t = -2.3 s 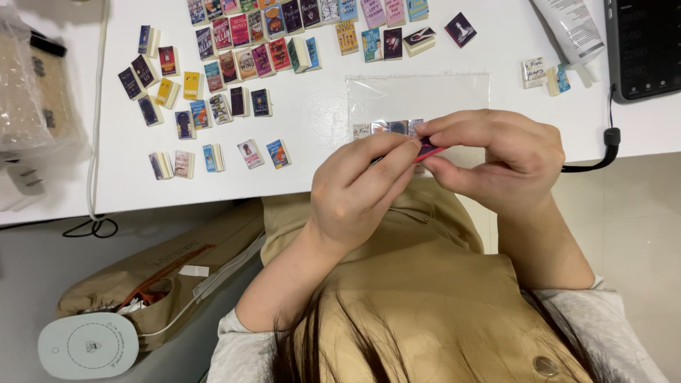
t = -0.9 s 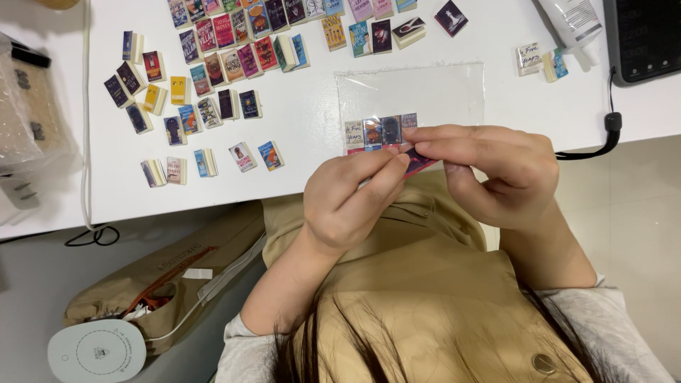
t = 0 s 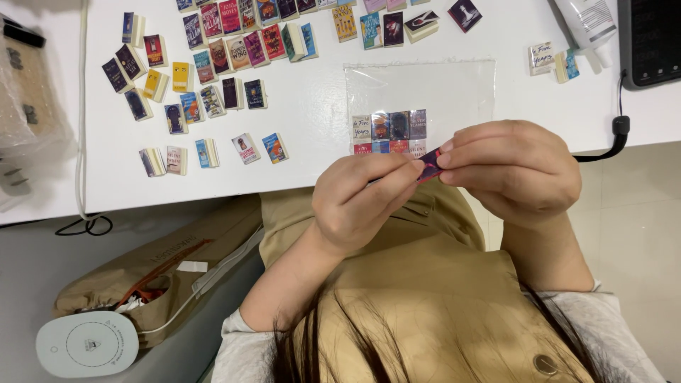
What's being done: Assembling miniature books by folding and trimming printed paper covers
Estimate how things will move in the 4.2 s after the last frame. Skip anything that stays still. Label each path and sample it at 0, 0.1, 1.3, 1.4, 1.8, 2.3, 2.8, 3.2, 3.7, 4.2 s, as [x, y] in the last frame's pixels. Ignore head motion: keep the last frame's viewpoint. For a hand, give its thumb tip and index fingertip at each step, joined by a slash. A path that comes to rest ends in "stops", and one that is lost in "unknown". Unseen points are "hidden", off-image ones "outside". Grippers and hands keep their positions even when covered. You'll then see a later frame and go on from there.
purple and pink miniature book: [429, 165] [429, 166] [430, 154] [429, 153] [429, 151] [428, 151] [425, 139] [424, 139] [431, 141] [435, 139]
left hand: [413, 175]/[416, 167] [413, 176]/[415, 169] [402, 164]/[421, 152] [402, 166]/[422, 152] [405, 164]/[420, 149] [400, 162]/[419, 151] [405, 154]/[415, 141] [402, 144]/[407, 139] [411, 151]/[415, 140] [410, 153]/[423, 140]
right hand: [456, 171]/[448, 174] [457, 170]/[449, 173] [448, 161]/[445, 176] [448, 159]/[443, 173] [453, 159]/[443, 172] [445, 161]/[440, 162] [455, 151]/[443, 156] [451, 141]/[445, 144] [458, 153]/[446, 150] [448, 160]/[443, 154]

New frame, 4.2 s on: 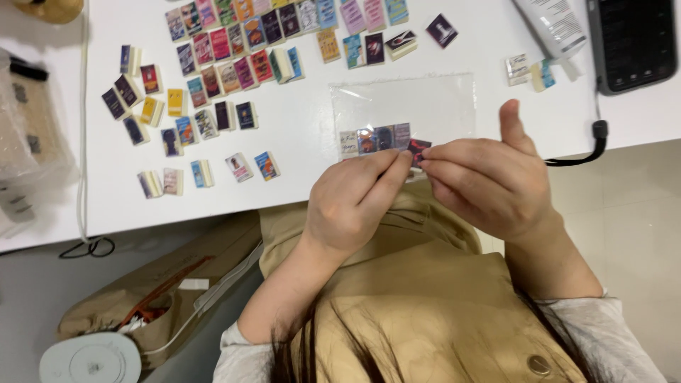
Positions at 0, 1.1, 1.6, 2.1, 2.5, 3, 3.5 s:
purple and pink miniature book: [418, 152] [459, 129] [442, 146] [436, 167] [438, 175] [438, 178] [440, 182]
orange-handled scissors: hidden outside outside [659, 90] [534, 146] stops
small bunch of dark miniature books: hidden [418, 145] [403, 152] [404, 166] hidden hidden hidden
left hand: [394, 167]/[406, 154] [458, 138]/[458, 119] [437, 142]/[443, 126] [431, 160]/[444, 146] [430, 162]/[449, 160] [433, 164]/[449, 161] [436, 169]/[451, 166]

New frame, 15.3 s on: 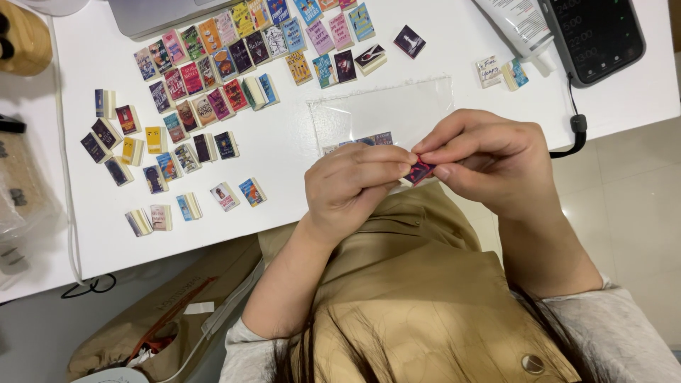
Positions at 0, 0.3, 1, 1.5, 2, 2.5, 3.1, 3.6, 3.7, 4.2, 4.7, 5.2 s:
small bunch of dark miniature books: hidden hidden hidden hidden hidden hidden [366, 173] [363, 168] [364, 170] [376, 187] [372, 184] hidden
left hand: [395, 172]/[404, 172] [392, 172]/[403, 172] [395, 170]/[403, 169] [395, 169]/[401, 168] [397, 168]/[401, 169] [398, 168]/[403, 165] [398, 161]/[404, 157] [401, 162]/[403, 157] [403, 163]/[404, 158] [418, 183]/[418, 163] [408, 180]/[405, 165] [413, 182]/[414, 175]
right hand: [429, 168]/[427, 159] [424, 172]/[428, 160] [425, 162]/[427, 158] [427, 157]/[424, 159] [427, 158]/[424, 159] [427, 161]/[424, 164] [434, 157]/[422, 163] [416, 171]/[421, 168] [421, 170]/[422, 171] [429, 178]/[438, 200] [441, 179]/[431, 185] [427, 182]/[431, 180]

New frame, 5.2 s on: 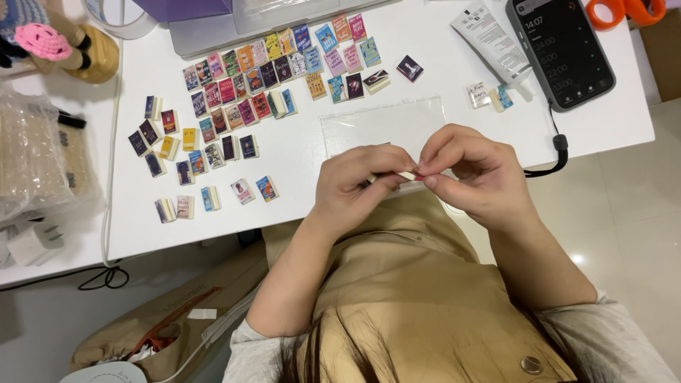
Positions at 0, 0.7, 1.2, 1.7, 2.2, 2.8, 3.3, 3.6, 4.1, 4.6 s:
purple and pink miniature book: [412, 176] [406, 170] [410, 169] [395, 166] [420, 186] [418, 188] [412, 188] [413, 186] stops
left hand: [408, 175]/[408, 168] [402, 168]/[406, 162] [406, 168]/[409, 161] [391, 170]/[386, 163] [414, 190]/[411, 183] [406, 198]/[408, 195] [402, 195]/[405, 193] [401, 194]/[405, 191] stops
right hand: [421, 178]/[423, 175] [411, 173]/[420, 168] [412, 156]/[420, 164] [452, 139]/[465, 146] [430, 185]/[436, 189] [435, 187]/[439, 192] [422, 192]/[437, 192] [424, 186]/[438, 188] [420, 192]/[435, 189] [423, 182]/[440, 183]

